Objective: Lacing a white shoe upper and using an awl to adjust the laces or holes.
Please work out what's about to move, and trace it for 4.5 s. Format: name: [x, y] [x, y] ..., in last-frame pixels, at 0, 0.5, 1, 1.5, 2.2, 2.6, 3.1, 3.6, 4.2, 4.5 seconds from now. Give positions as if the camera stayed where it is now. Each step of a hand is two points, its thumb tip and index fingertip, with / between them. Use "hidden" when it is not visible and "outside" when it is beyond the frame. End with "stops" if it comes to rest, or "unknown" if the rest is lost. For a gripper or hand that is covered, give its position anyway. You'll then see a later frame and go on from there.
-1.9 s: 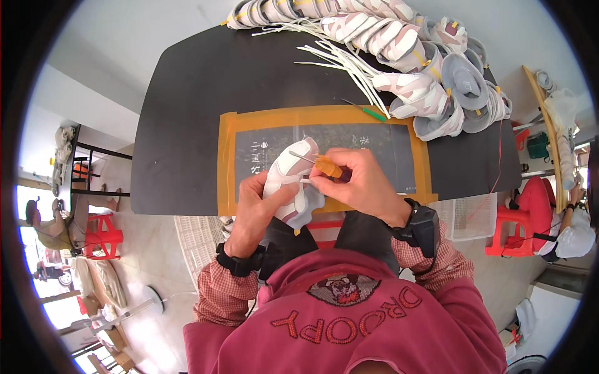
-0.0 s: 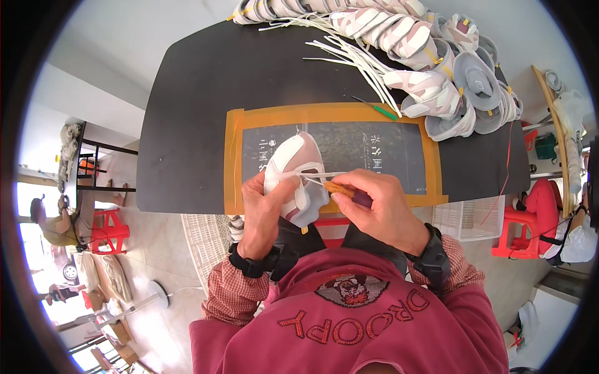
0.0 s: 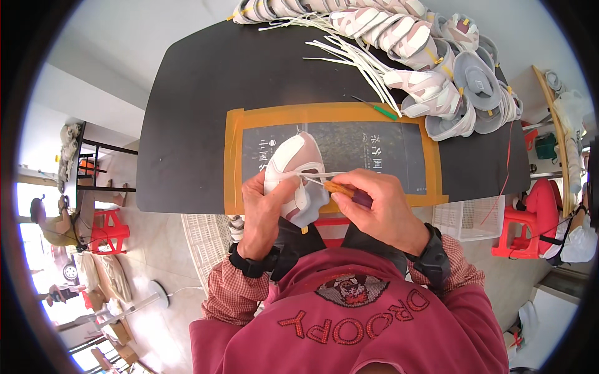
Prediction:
white and pink shoe upper: [297, 179] [295, 178] [296, 178] [302, 179] [304, 176] [319, 178] [358, 184] [351, 188] stops
awl with orange and purple handle: [341, 190] [338, 189] [339, 189] [342, 190] [347, 186] [357, 193] [374, 197] [392, 202] [372, 209] [373, 208]
white flat shoelace: [316, 175] [316, 175] [317, 174] [320, 175] [330, 169] [343, 177] hidden hidden hidden [353, 221]
right hand: [341, 196]/[339, 179] [341, 196]/[336, 179] [341, 196]/[337, 180] [342, 195]/[337, 184] [345, 190]/[340, 175] [354, 197]/[349, 185] [378, 203]/[374, 200] [376, 206]/[374, 199] [365, 203]/[365, 192] [365, 202]/[363, 201]

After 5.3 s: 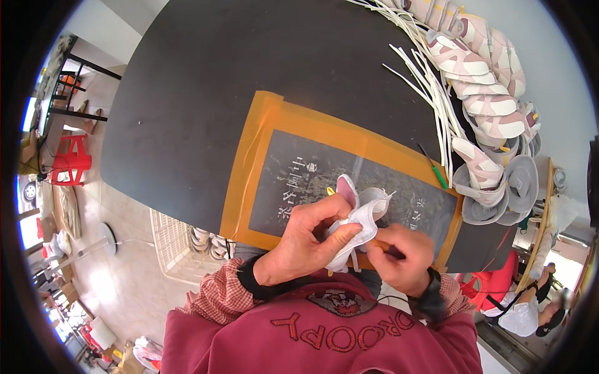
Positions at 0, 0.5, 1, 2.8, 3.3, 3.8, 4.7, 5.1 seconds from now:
white and pink shoe upper: [358, 221] [361, 223] [354, 222] [341, 195] [348, 203] [350, 203] [350, 206] [364, 193]
awl with orange and purple handle: [382, 246] [379, 243] [376, 240] [374, 217] [373, 218] [388, 219] hidden hidden
white flat shoelace: [355, 260] [358, 263] [360, 257] [362, 228] [364, 234] [374, 238] [377, 236] [395, 245]
left hand: [355, 227]/[349, 225] [360, 227]/[350, 225] [356, 221]/[347, 220] [327, 191]/[339, 184] [345, 204]/[349, 195] [330, 219]/[338, 216] [336, 202]/[336, 201] [360, 224]/[359, 219]
right hand: [367, 242]/[369, 230] [368, 236]/[363, 230] [369, 242]/[375, 227] [375, 225]/[371, 202] [376, 223]/[367, 202] [382, 219]/[369, 202] [391, 218]/[375, 205] [392, 213]/[379, 194]

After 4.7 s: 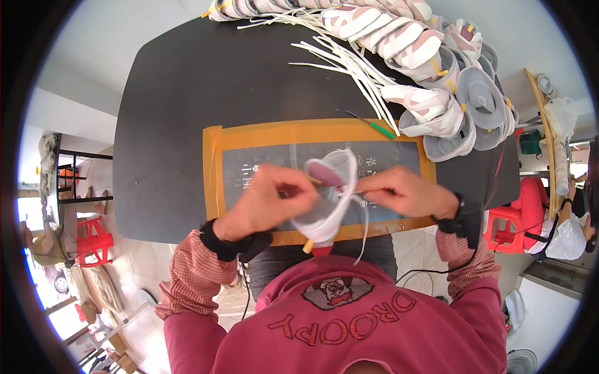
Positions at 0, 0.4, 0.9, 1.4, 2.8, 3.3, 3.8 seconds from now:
white and pink shoe upper: [328, 194] [335, 178] [342, 184] [340, 192] [303, 205] [301, 203] [305, 198]
awl with orange and purple handle: hidden hidden [384, 195] [387, 198] [344, 196] [344, 187] [353, 186]
white flat shoelace: [364, 213] [378, 215] [372, 213] [372, 215] [313, 193] [315, 197] [315, 190]
left hand: [313, 195]/[313, 195] [337, 206]/[333, 202] [333, 192]/[335, 184] [340, 202]/[334, 200] [300, 193]/[294, 182] [291, 197]/[275, 202] [247, 207]/[245, 207]
right hand: [373, 193]/[353, 186] [373, 187]/[354, 174] [367, 196]/[351, 186] [372, 198]/[353, 191] [319, 198]/[317, 200] [317, 216]/[317, 205] [322, 206]/[322, 199]

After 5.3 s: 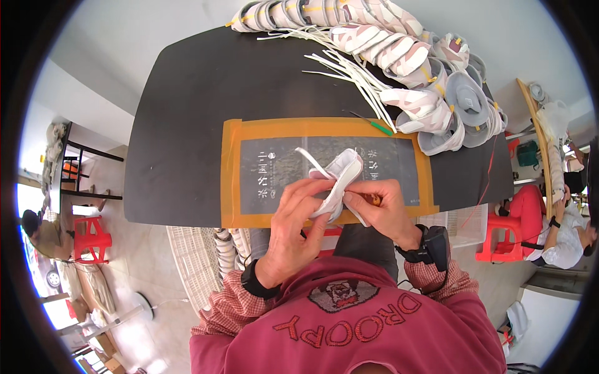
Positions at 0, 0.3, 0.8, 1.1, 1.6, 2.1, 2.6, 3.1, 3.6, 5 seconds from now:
white and pink shoe upper: [337, 182] [333, 180] [325, 184] [315, 186] [314, 184] [313, 186] [301, 197] [301, 198] [303, 202] [298, 199]
awl with orange and purple handle: [373, 198] [376, 193] [373, 193] [365, 194] [361, 194] [356, 194] [368, 178] [341, 187] [335, 194] [338, 169]
white flat shoelace: [354, 211] [355, 210] [349, 207] [340, 204] [334, 201] [332, 200] [317, 192] [316, 200] [315, 207] [330, 196]
left hand: [328, 210]/[329, 202] [328, 214]/[331, 201] [325, 209]/[329, 196] [318, 195]/[322, 184] [312, 189]/[315, 179] [315, 191]/[321, 185] [296, 183]/[304, 184] [299, 185]/[307, 185] [302, 189]/[311, 185] [300, 187]/[305, 179]
right hand: [350, 193]/[345, 192] [352, 191]/[345, 190] [345, 192]/[337, 178] [336, 200]/[327, 185] [333, 193]/[329, 176] [332, 191]/[333, 179] [342, 192]/[345, 194] [322, 195]/[328, 193] [327, 208]/[332, 208] [322, 186]/[332, 194]

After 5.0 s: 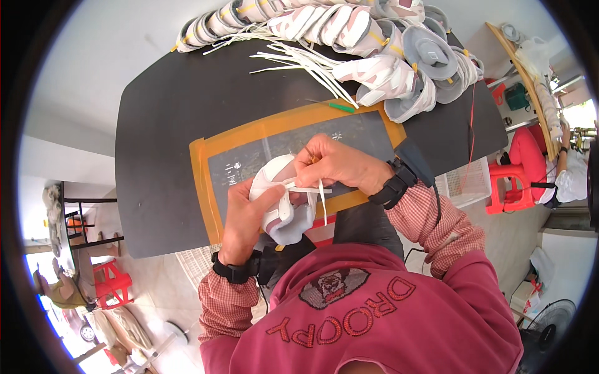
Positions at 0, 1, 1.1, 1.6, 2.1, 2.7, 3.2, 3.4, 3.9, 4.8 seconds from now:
white and pink shoe upper: [284, 198] [274, 187] [276, 188] [282, 170] [279, 169] [260, 170] [256, 169] [258, 167] [265, 179] [266, 180]
awl with orange and purple handle: [314, 160] [333, 160] [331, 160] [337, 158] [334, 165] [330, 191] [310, 181] [286, 188] [320, 174] [318, 175]
white flat shoelace: [312, 189] [299, 179] [298, 178] [307, 163] [321, 170] [297, 192] [276, 191] [255, 195] [300, 205] [301, 206]
left hand: [282, 186]/[287, 176] [262, 170]/[273, 169] [266, 171]/[277, 169] [278, 212]/[279, 166] [301, 200]/[290, 169] [255, 176]/[263, 168] [259, 183]/[260, 169] [266, 186]/[267, 171] [272, 183]/[272, 171] [275, 184]/[275, 174]
right hand: [302, 180]/[313, 186] [316, 188]/[314, 182] [313, 187]/[315, 182] [308, 166]/[312, 170] [310, 154]/[306, 164] [299, 184]/[300, 199] [285, 184]/[280, 175] [269, 188]/[262, 180] [288, 182]/[286, 178] [286, 180]/[286, 179]

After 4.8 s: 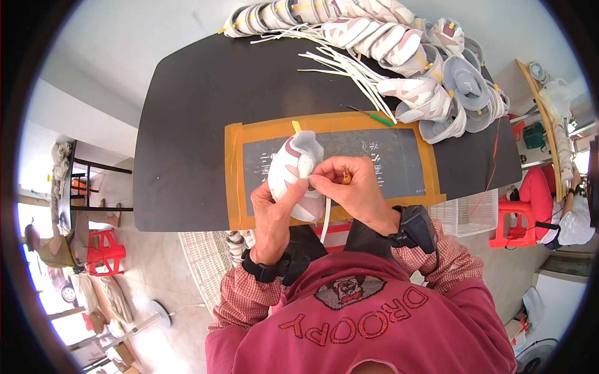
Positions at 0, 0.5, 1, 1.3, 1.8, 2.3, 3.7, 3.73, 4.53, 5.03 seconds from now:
white and pink shoe upper: [296, 175] [295, 174] [295, 174] [294, 174] [292, 172] [292, 172] [299, 165] [300, 165] [306, 167] [304, 162]
awl with orange and purple handle: [346, 179] [347, 174] [344, 190] [343, 190] [337, 191] [336, 189] [335, 180] [336, 180] [332, 171] [325, 176]
white flat shoelace: [326, 206] [324, 195] [322, 186] [322, 186] [320, 182] [320, 182] [322, 164] [322, 164] [325, 181] [324, 179]
left hand: [304, 180]/[305, 171] [302, 178]/[302, 168] [303, 177]/[301, 167] [304, 178]/[302, 169] [302, 177]/[296, 166] [299, 174]/[296, 164] [310, 173]/[310, 163] [309, 172]/[310, 163] [310, 174]/[312, 164] [314, 174]/[312, 158]
right hand: [315, 178]/[315, 178] [333, 183]/[333, 169] [341, 196]/[335, 179] [339, 196]/[334, 179] [336, 195]/[329, 181] [336, 194]/[329, 179] [330, 187]/[324, 176] [330, 189]/[325, 179] [343, 169]/[328, 170] [319, 177]/[307, 165]

